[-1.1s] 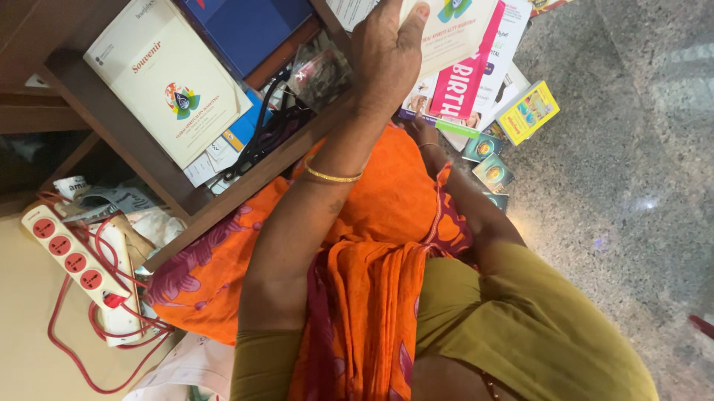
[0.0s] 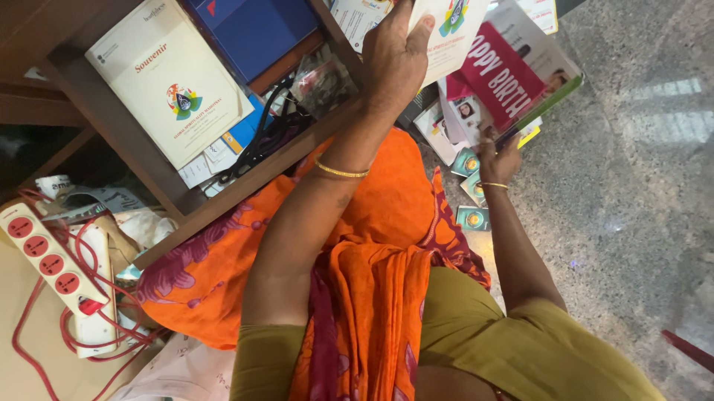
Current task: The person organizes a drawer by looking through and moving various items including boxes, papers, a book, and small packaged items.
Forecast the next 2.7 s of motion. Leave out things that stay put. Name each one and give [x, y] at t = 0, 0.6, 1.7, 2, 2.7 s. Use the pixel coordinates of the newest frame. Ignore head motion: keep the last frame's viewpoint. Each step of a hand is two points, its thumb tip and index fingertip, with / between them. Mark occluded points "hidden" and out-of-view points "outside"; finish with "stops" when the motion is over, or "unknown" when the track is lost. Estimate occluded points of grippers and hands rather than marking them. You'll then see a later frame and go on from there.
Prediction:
cream souvenir booklet: [448, 29] [448, 36] [491, 51] [439, 119] [439, 119]
white clinic folder with photos and green-purple edge: [531, 61] [570, 58] [666, 35] [554, 22] outside
pink Happy Birthday sash: [493, 78] [429, 137] [429, 137] hidden hidden
left hand: [431, 19]/outside [427, 20]/outside [475, 49]/[452, 6] [489, 37]/[479, 18] [392, 2]/outside
right hand: [488, 141]/[508, 126] [614, 96]/[625, 88] [614, 105]/[631, 89] [517, 95]/[545, 55] [645, 16]/outside

